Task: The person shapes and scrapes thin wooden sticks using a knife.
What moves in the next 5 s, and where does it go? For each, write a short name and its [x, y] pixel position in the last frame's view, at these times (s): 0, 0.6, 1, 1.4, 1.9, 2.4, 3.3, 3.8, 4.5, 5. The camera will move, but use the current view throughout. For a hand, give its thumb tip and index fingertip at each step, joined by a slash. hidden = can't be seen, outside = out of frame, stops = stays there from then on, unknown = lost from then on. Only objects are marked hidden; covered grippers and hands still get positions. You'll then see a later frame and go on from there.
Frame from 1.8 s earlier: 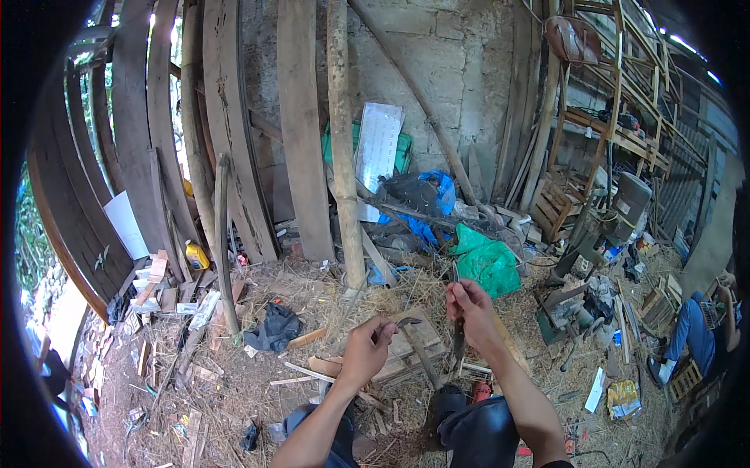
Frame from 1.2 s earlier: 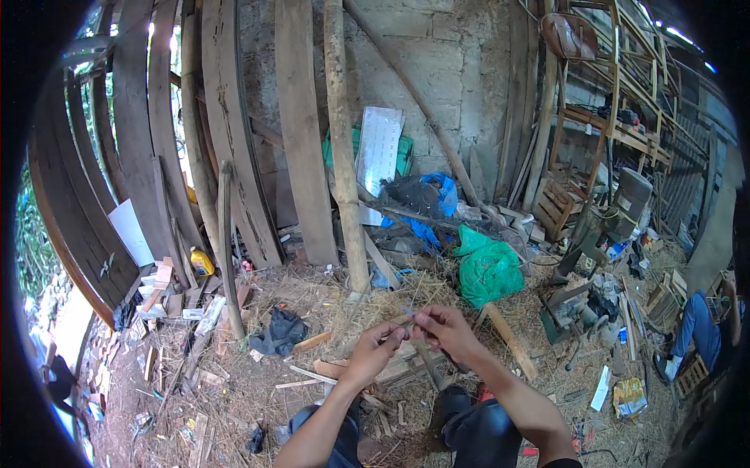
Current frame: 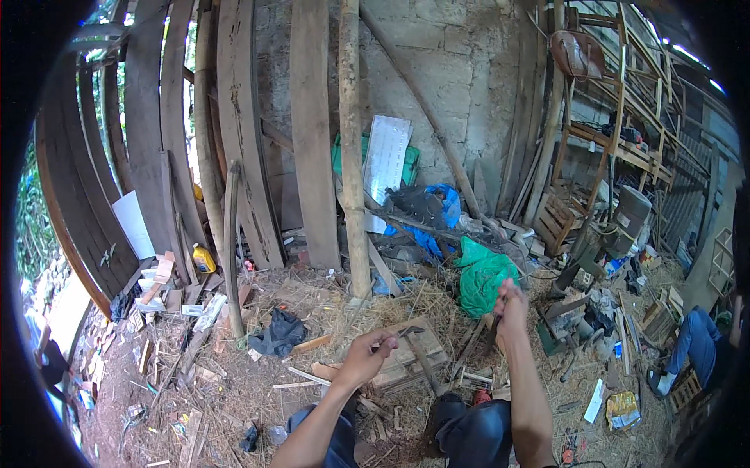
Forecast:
knife with steel blade: [500, 311] [441, 318] [428, 319] [427, 311] [424, 321] [418, 329] [469, 310] [444, 312] [434, 317] [432, 320]
thin wooden stick: [445, 319] [421, 286] [405, 263] [401, 249] [439, 289] [448, 294] [449, 315] [441, 305] stops
left hand: [394, 341]/[396, 344] [380, 320]/[380, 315] [410, 318]/[409, 312] [398, 316]/[400, 316] [409, 337]/[410, 342] [410, 344]/[408, 343] [407, 354]/[407, 353] [406, 349]/[409, 352] [405, 346]/[406, 340] [404, 339]/[403, 338]
right hand: [509, 279]/[503, 286] [433, 319]/[439, 316] [417, 317]/[416, 323] [422, 316]/[414, 318] [427, 321]/[423, 327] [423, 328]/[421, 334] [468, 297]/[461, 301] [445, 309]/[439, 313] [435, 318]/[431, 324] [435, 317]/[432, 321]

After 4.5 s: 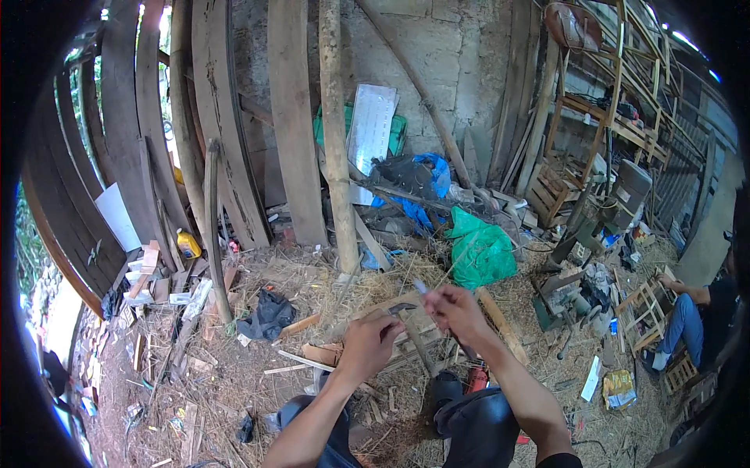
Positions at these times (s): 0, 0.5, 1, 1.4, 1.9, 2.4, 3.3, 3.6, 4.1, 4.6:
knife with steel blade: [428, 297] [426, 301] [414, 304] [426, 287] [410, 307] [448, 280] [474, 290] [452, 296] [388, 314] [352, 331]
thin wooden stick: [441, 282] [439, 283] [439, 281] [442, 279] [433, 291] [441, 289] hidden hidden [353, 285] [306, 287]
left hand: [397, 329]/[398, 323] [395, 323]/[394, 321] [397, 325]/[398, 321] [395, 323]/[393, 321] [395, 324]/[393, 322] [394, 330]/[393, 327] [359, 318]/[359, 313] [337, 309]/[337, 300] [361, 301]/[360, 296] [305, 292]/[306, 289]
right hand: [428, 298]/[425, 305] [429, 297]/[426, 302] [416, 308]/[416, 313] [430, 286]/[426, 294] [411, 308]/[413, 322] [451, 275]/[449, 288] [468, 275]/[470, 263] [441, 301]/[439, 293] [376, 318]/[382, 316] [342, 335]/[349, 331]

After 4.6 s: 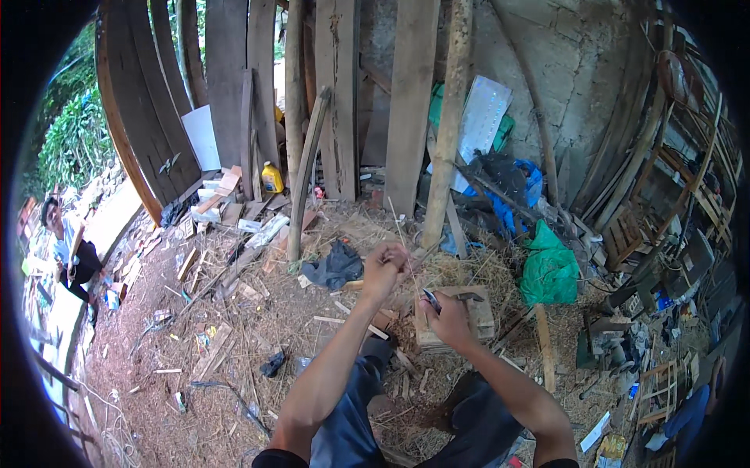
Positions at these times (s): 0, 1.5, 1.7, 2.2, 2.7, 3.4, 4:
knife with steel blade: [432, 302] [384, 313] [381, 312] [371, 309] [365, 306] [383, 300] [387, 302]
thin wooden stick: [405, 248] [360, 322] [358, 321] hidden hidden hidden hidden
left hand: [403, 253]/[406, 250] [347, 326]/[341, 325] [347, 325]/[342, 327] [340, 329]/[338, 329] [338, 326]/[332, 326] [359, 325]/[356, 324] [371, 307]/[370, 307]
right hand: [422, 303]/[429, 302] [372, 319]/[374, 321] [369, 315]/[372, 317] [363, 312]/[366, 314] [364, 308]/[367, 312] [376, 300]/[379, 303] [378, 303]/[386, 306]

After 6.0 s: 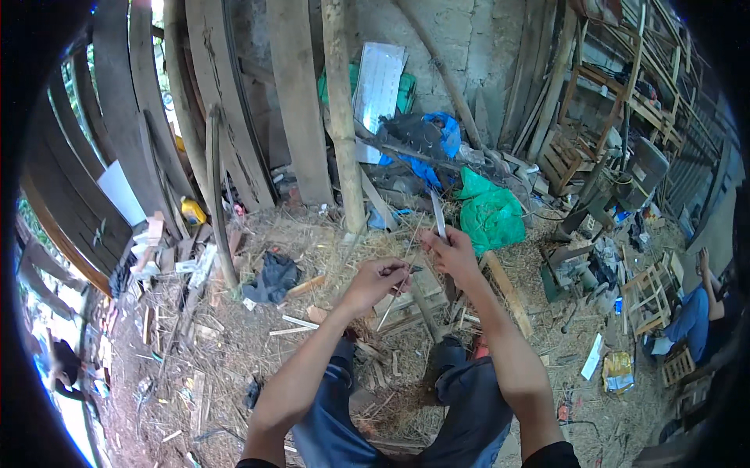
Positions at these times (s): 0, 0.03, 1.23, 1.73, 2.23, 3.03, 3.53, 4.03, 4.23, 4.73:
knife with steel blade: [441, 222] [440, 221] [417, 252] [409, 260] [436, 253] [412, 264] [447, 241] [404, 267] [410, 262] [426, 261]
thin wooden stick: [400, 284] [398, 285] [396, 262] [421, 252] [417, 258] [418, 247] [417, 259] stops
right hand: [425, 235]/[429, 246] [425, 235]/[430, 246] [423, 265]/[426, 250] [429, 260]/[432, 263] [447, 257]/[452, 259] [427, 266]/[431, 269] [462, 245]/[464, 248] [414, 274]/[428, 274] [428, 257]/[437, 260] [433, 258]/[442, 263]

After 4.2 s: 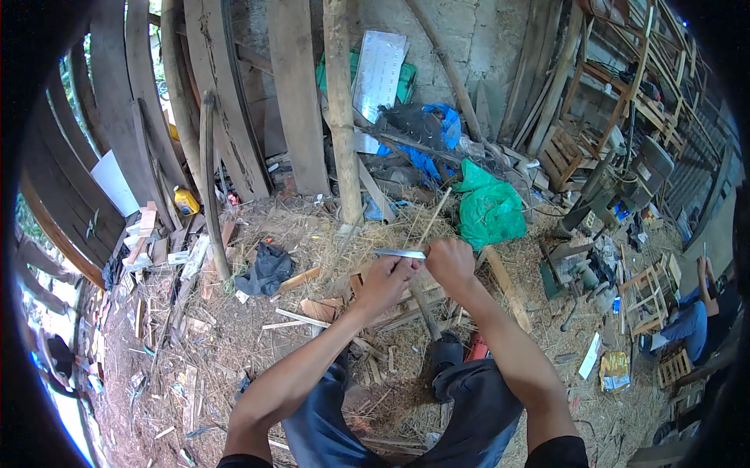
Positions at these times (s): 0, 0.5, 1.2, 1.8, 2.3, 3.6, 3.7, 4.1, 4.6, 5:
knife with steel blade: [410, 254] [427, 254] [435, 234] [483, 207] [451, 245] [442, 239] [448, 238] [493, 230] [440, 236] [465, 213]
thin wooden stick: [420, 243] [416, 248] [421, 256] [428, 249] [420, 252] [420, 258] [421, 260] [421, 261] [415, 268] [417, 275]
left hand: [411, 263]/[417, 271] [407, 260]/[413, 270] [416, 262]/[422, 275] [404, 279]/[404, 286] [416, 263]/[425, 262] [419, 264]/[430, 262] [419, 262]/[428, 261] [410, 269]/[419, 272] [419, 263]/[427, 271] [421, 270]/[431, 274]
right hand: [430, 250]/[439, 254] [435, 251]/[444, 257] [457, 238]/[459, 240] [462, 218]/[454, 229] [446, 240]/[450, 247] [458, 243]/[460, 246] [467, 243]/[468, 245] [496, 245]/[500, 251] [459, 239]/[462, 243] [441, 233]/[437, 241]

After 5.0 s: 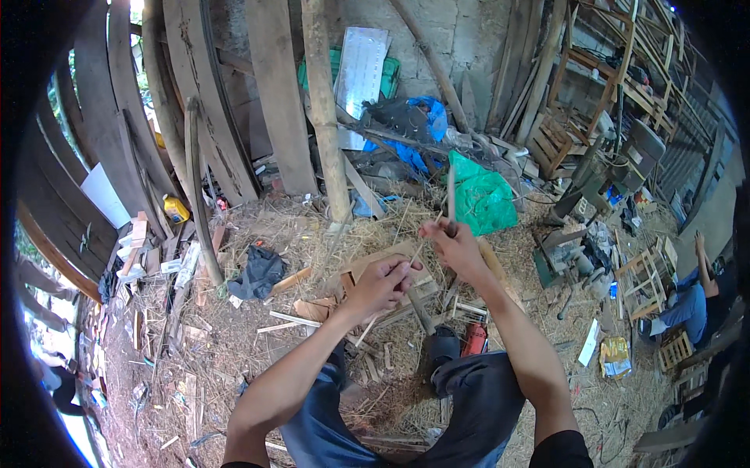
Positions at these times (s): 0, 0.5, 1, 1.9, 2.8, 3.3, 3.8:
knife with steel blade: [451, 205] [435, 246] [446, 221] [409, 241] [421, 250] [462, 231] [463, 229]
thin wooden stick: [405, 270] [413, 245] [410, 259] [405, 246] [413, 256] [411, 262] [412, 266]
left hand: [409, 266]/[419, 269] [404, 258]/[414, 255] [407, 270]/[416, 270] [406, 255]/[412, 255] [410, 264]/[415, 262] [405, 274]/[406, 270] [410, 279]/[411, 272]
right hand: [428, 227]/[425, 235] [423, 246]/[428, 252] [460, 229]/[464, 233] [431, 242]/[435, 246] [433, 255]/[438, 256] [472, 234]/[474, 240] [475, 235]/[477, 239]

